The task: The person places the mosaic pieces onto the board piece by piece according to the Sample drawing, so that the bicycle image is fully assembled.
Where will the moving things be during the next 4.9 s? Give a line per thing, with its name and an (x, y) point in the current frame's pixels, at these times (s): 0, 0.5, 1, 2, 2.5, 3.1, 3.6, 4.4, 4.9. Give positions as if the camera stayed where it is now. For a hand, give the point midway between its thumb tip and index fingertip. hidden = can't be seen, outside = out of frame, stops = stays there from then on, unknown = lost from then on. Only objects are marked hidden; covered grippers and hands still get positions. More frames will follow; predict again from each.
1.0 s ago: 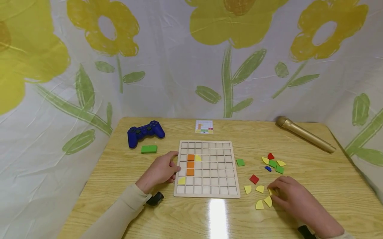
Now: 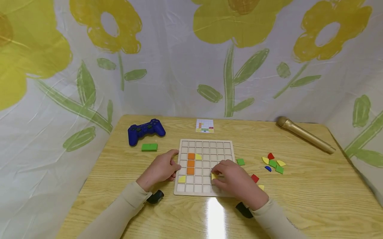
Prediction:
yellow square tile: (214, 177) (192, 177) stops
right hand: (209, 176) (188, 177) (185, 177) (185, 178) (185, 178) (222, 167) (253, 159) (256, 160) (257, 161)

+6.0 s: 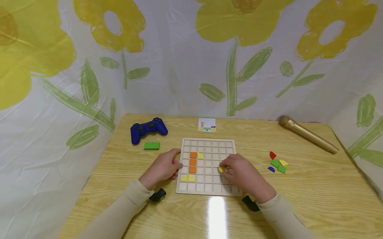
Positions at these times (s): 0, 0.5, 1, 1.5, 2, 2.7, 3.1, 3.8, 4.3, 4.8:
yellow quarter-circle tile: (221, 170) (190, 180) (184, 184) stops
right hand: (216, 169) (186, 181) (180, 184) (179, 185) (179, 185) (182, 184) (205, 183) (260, 200) stops

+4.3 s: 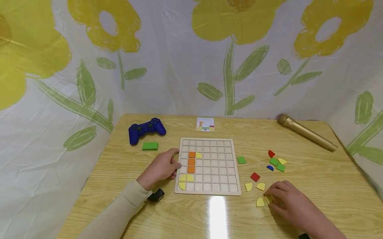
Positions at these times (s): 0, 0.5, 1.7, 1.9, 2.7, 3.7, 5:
yellow quarter-circle tile: (269, 199) (268, 198) (198, 182) (192, 182) (189, 184) stops
right hand: (260, 200) (259, 199) (192, 182) (186, 183) (184, 184) (204, 168) (235, 160)

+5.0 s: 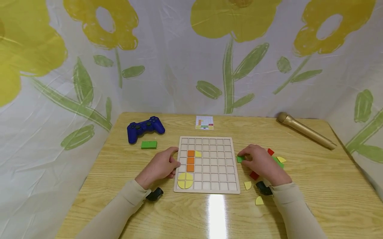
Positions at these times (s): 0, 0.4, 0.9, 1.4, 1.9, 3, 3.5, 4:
green square tile: (240, 159) (241, 159) (235, 160) (213, 169) (199, 174) (198, 176) stops
right hand: (234, 159) (235, 159) (229, 160) (209, 169) (195, 174) (194, 175) (207, 171) (253, 167)

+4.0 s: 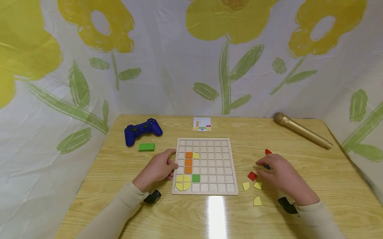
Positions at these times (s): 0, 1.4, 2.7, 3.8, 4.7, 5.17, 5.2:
green square tile: hidden (278, 168) (209, 174) (204, 178) stops
right hand: (250, 167) (270, 169) (205, 174) (200, 177) (200, 178) (205, 174) (206, 174)

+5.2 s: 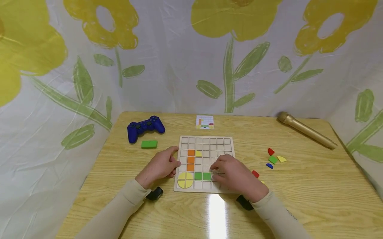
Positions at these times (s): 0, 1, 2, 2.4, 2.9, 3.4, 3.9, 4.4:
green square tile: (273, 159) (273, 160) (267, 161) (239, 165) (220, 174) (216, 176) stops
right hand: (209, 172) (266, 162) (261, 161) (234, 165) (214, 174) (211, 176) stops

